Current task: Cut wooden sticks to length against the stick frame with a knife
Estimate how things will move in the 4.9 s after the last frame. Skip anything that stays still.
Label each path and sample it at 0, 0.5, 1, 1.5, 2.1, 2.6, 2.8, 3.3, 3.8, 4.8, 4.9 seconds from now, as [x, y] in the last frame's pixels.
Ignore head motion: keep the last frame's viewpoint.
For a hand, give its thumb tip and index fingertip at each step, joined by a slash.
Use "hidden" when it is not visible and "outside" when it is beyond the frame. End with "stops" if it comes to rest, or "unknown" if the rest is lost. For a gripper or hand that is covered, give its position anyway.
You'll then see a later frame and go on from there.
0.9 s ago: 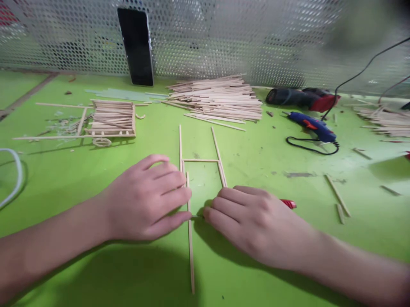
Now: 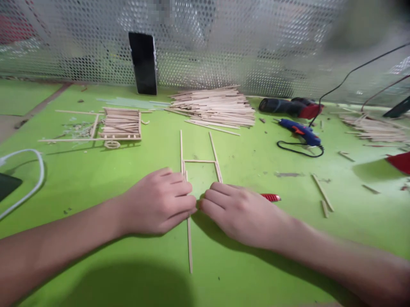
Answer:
long wooden stick: [189, 222] [190, 219] [195, 216] [193, 214] [193, 218] [189, 216] [190, 218] [193, 209] [192, 209] stops
red utility knife: [270, 198] [273, 196] [270, 190] [267, 191] [270, 194] [273, 196] [273, 194] [272, 191] [271, 188] [268, 190] [267, 191]
left hand: [195, 206]/[182, 210] [173, 200]/[191, 201] [184, 205]/[198, 199] [189, 200]/[192, 199] [196, 201]/[191, 212] [181, 193]/[190, 188] [190, 197]/[193, 172] [179, 193]/[198, 190] [177, 196]/[195, 194] [188, 194]/[181, 203] [186, 193]/[181, 198]
right hand: [205, 206]/[209, 215] [209, 204]/[208, 208] [214, 200]/[212, 207] [212, 203]/[210, 210] [210, 204]/[215, 216] [203, 208]/[204, 203] [208, 202]/[212, 205] [213, 196]/[211, 199] [210, 195]/[211, 201] [207, 196]/[210, 206] [208, 196]/[210, 205]

